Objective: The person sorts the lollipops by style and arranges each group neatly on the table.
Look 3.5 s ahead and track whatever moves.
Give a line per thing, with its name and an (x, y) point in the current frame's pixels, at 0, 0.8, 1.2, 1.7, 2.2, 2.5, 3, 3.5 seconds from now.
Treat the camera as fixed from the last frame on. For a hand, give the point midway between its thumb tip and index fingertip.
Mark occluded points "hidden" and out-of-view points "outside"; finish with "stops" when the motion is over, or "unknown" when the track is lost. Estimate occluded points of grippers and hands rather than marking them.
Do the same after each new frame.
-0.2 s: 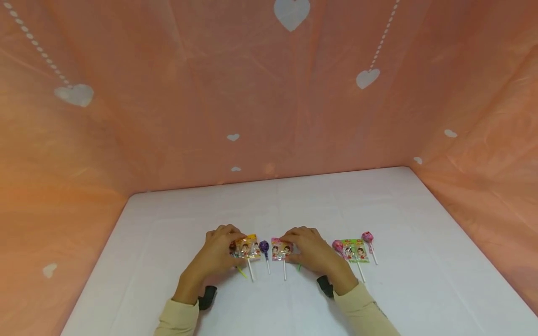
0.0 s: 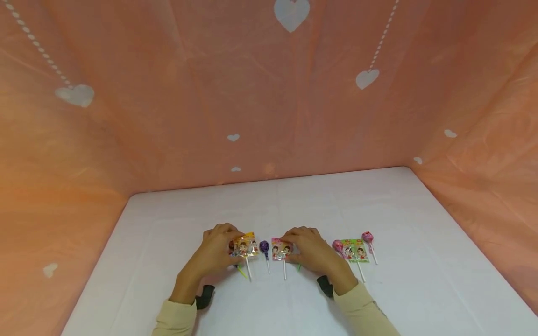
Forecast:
flat lollipop in orange wrapper: (244, 245) (238, 239) (239, 238) (238, 229) (234, 213) stops
left hand: (241, 249) (233, 244) (234, 242) (235, 232) (229, 217) stops

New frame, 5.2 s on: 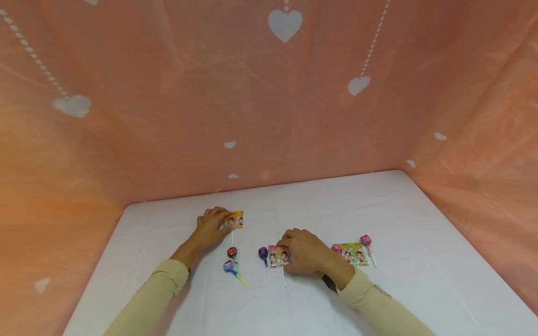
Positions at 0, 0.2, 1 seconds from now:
flat lollipop in pink wrapper: (280, 257) (279, 253) (287, 233)
right hand: (278, 258) (278, 254) (286, 233)

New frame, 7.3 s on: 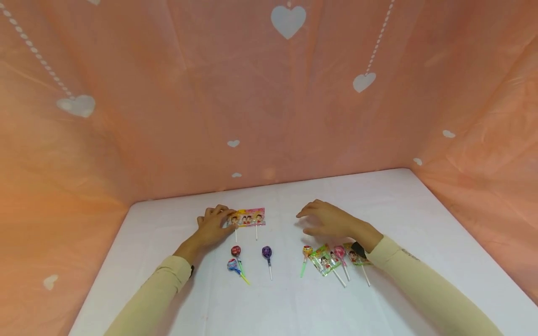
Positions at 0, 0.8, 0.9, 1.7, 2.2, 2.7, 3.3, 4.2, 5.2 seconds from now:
flat lollipop in green wrapper: (324, 260) (324, 260) (324, 260) (325, 261) (324, 261) (324, 261) (324, 255) (322, 233) (312, 226)
right hand: (297, 225) (323, 255) (325, 257) (322, 262) (322, 263) (322, 263) (324, 256) (320, 236) (309, 228)

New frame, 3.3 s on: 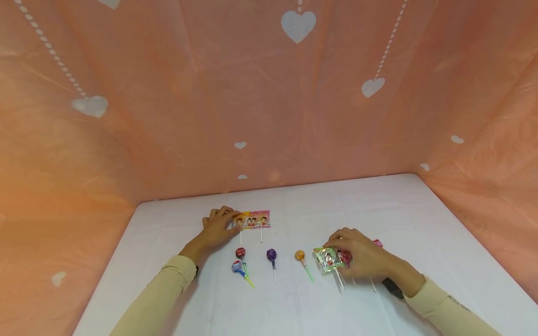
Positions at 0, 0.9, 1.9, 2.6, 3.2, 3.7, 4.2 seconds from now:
flat lollipop in green wrapper: (329, 259) (328, 236) (317, 229) (311, 224) (306, 216) (301, 216) (292, 216)
right hand: (329, 260) (326, 239) (314, 231) (309, 225) (304, 216) (297, 216) (290, 217)

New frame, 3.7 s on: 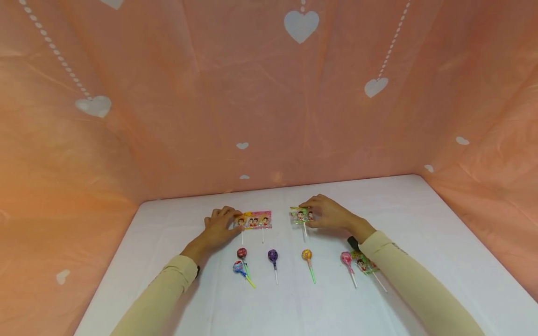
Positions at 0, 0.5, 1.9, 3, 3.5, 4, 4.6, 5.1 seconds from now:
flat lollipop in green wrapper: (303, 217) (294, 216) (282, 220) stops
right hand: (299, 217) (291, 217) (279, 221) (301, 222) (335, 239) (356, 255) (364, 261) (361, 261)

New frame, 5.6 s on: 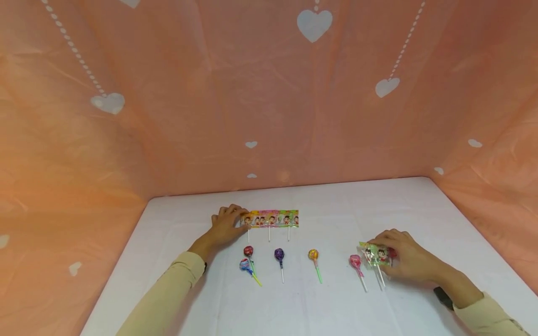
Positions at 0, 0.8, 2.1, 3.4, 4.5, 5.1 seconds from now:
flat lollipop in green wrapper: (376, 255) (369, 250) (344, 229) (332, 231) (313, 220) (309, 219)
right hand: (370, 257) (364, 253) (341, 232) (328, 233) (309, 222) (305, 221)

